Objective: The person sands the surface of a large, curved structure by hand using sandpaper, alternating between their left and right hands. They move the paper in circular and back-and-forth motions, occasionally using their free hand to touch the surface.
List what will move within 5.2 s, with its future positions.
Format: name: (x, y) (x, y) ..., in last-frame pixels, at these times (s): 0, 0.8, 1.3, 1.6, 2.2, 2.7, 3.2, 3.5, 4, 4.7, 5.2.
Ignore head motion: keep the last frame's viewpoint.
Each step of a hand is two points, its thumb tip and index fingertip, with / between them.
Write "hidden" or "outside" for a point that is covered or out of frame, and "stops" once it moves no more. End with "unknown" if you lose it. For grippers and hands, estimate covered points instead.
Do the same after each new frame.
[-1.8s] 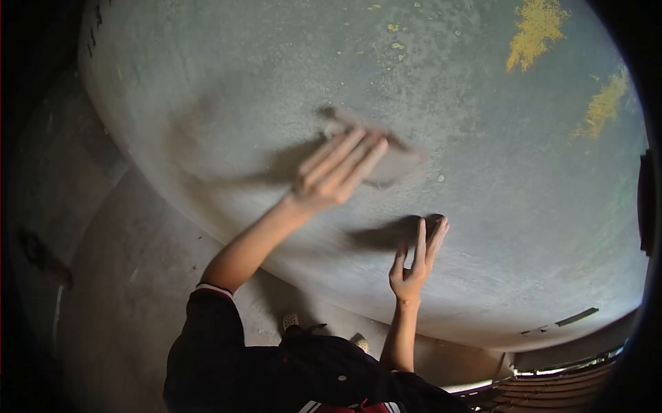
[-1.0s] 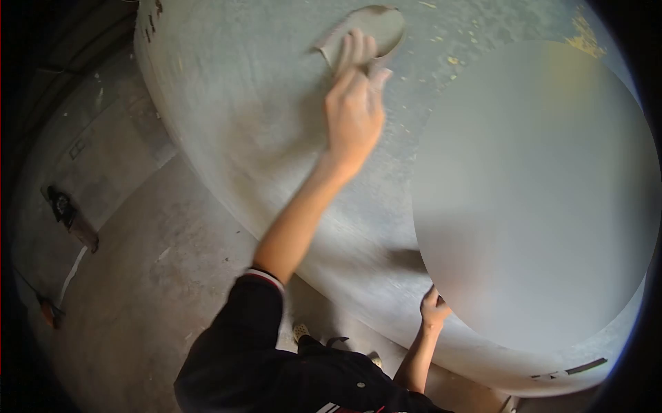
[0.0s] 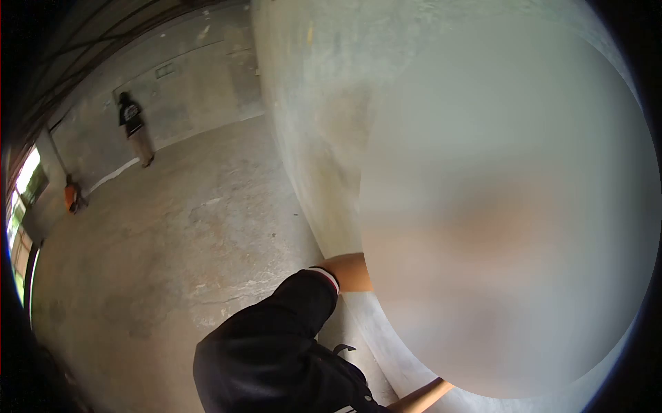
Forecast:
sheet of sandpaper: hidden (529, 192) (547, 237) (546, 239) (540, 276) (554, 162) (563, 160) (558, 140) (561, 230) (571, 211) (563, 229)
left hand: (528, 233)/(555, 216) (526, 221)/(542, 201) (521, 242)/(546, 232) (521, 244)/(544, 235) (522, 257)/(544, 256) (539, 203)/(555, 187) (550, 215)/(571, 198) (540, 194)/(559, 176) (548, 232)/(557, 221) (550, 212)/(575, 204) (549, 238)/(574, 234)

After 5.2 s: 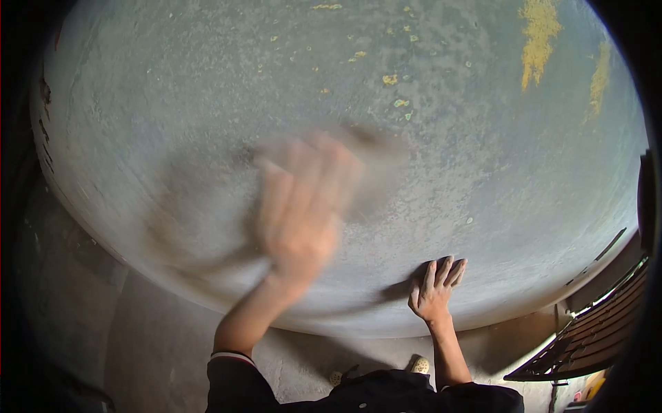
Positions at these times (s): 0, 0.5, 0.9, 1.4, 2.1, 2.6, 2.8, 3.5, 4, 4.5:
sheet of sandpaper: (334, 168) (356, 138) (362, 172) (407, 173) (416, 202) (330, 49) (405, 227) (412, 191) (369, 189) (301, 107)
left hand: (331, 192)/(353, 158) (360, 182)/(383, 151) (357, 190)/(377, 159) (382, 176)/(412, 150) (388, 205)/(412, 176) (346, 130)/(377, 87) (390, 222)/(414, 203) (396, 189)/(411, 155) (364, 212)/(373, 183) (349, 192)/(364, 156)

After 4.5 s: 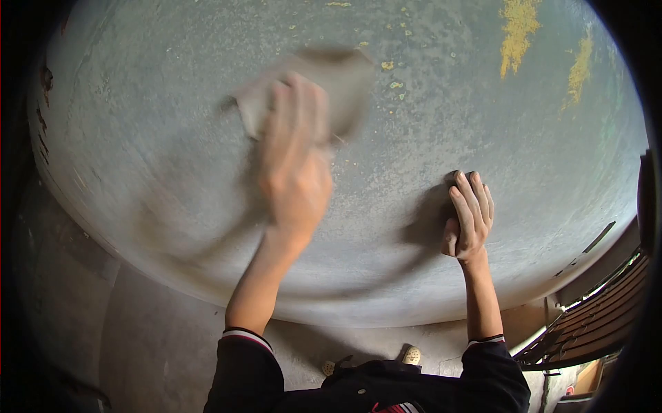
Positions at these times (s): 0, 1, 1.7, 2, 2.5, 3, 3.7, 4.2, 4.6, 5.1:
sheet of sandpaper: (305, 98) (298, 111) (380, 165) (382, 205) (355, 105) (362, 219) (373, 35) (349, 219) (327, 178) (342, 183)
left hand: (344, 171)/(358, 140) (311, 154)/(323, 125) (362, 171)/(384, 146) (361, 186)/(385, 166) (350, 151)/(381, 130) (351, 248)/(360, 231) (289, 230)/(270, 206) (289, 232)/(278, 209) (290, 231)/(287, 210) (287, 232)/(289, 214)
right hand: (458, 211)/(450, 185) (461, 207)/(449, 187) (464, 207)/(452, 186) (472, 208)/(465, 186) (476, 198)/(466, 178) (358, 258)/(340, 221) (371, 121)/(326, 86) (364, 220)/(330, 206) (347, 184)/(316, 165) (374, 172)/(335, 145)

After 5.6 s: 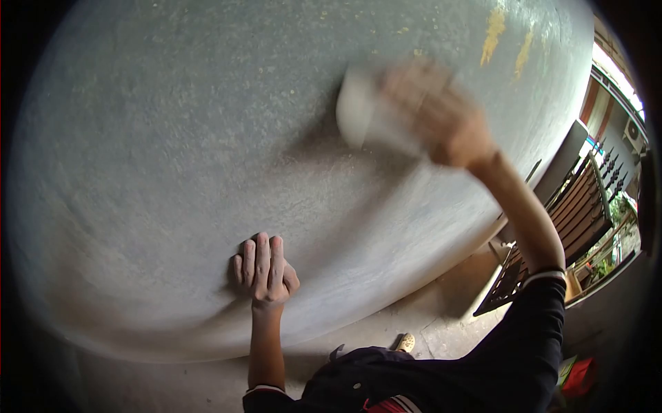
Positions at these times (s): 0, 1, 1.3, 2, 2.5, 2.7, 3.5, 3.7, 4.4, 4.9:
sheet of sandpaper: (389, 108) (441, 170) (443, 185) (458, 178) (463, 105) (447, 144) (520, 68) (435, 181) (419, 210) (426, 219)
left hand: (274, 260)/(274, 235) (293, 254)/(267, 231) (308, 242)/(274, 227) unknown
right hand: (392, 150)/(369, 131) (442, 175)/(441, 157) (452, 174)/(445, 161) (461, 172)/(457, 163) (456, 140)/(458, 125) (457, 141)/(453, 133) (495, 99)/(492, 84) (445, 168)/(438, 155) (423, 214)/(426, 187) (431, 252)/(430, 222)

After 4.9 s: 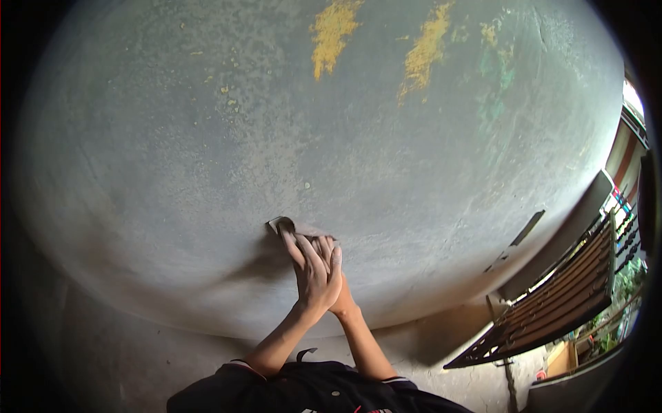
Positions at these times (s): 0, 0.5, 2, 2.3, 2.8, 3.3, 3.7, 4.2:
sheet of sandpaper: (303, 237) (273, 78) (355, 136) (335, 76) (376, 188) (325, 84) (315, 85) (358, 190)
left hand: (336, 250)/(298, 227) (322, 111)/(292, 70) (357, 162)/(376, 126) (352, 128)/(380, 86) (370, 192)/(393, 159) (342, 144)/(367, 112) (338, 147)/(359, 105) (350, 200)/(374, 174)
right hand: (312, 272)/(319, 244) (354, 294)/(347, 283) (355, 346)/(355, 345) (377, 348)/(377, 349) (370, 354)/(370, 354) stops

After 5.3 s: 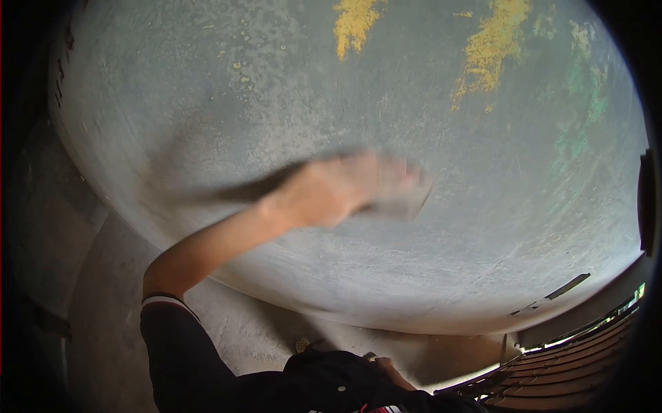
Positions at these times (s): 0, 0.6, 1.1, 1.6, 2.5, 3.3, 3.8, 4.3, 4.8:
sheet of sandpaper: (387, 186) (381, 200) (362, 139) (277, 86) (388, 207) (353, 163) (318, 145) (359, 212) (280, 126)
left hand: (371, 193)/(409, 166) (362, 185)/(409, 175) (331, 159)/(358, 125) (332, 141)/(313, 91) (367, 210)/(392, 178) (343, 184)/(354, 153) (328, 179)/(329, 145) (341, 208)/(355, 186) (305, 166)/(294, 134)
right hand: (369, 364)/(371, 362) (369, 366)/(372, 362) (397, 299)/(393, 295) (446, 189)/(440, 171) (456, 194)/(453, 174) (459, 198)/(444, 180) stops

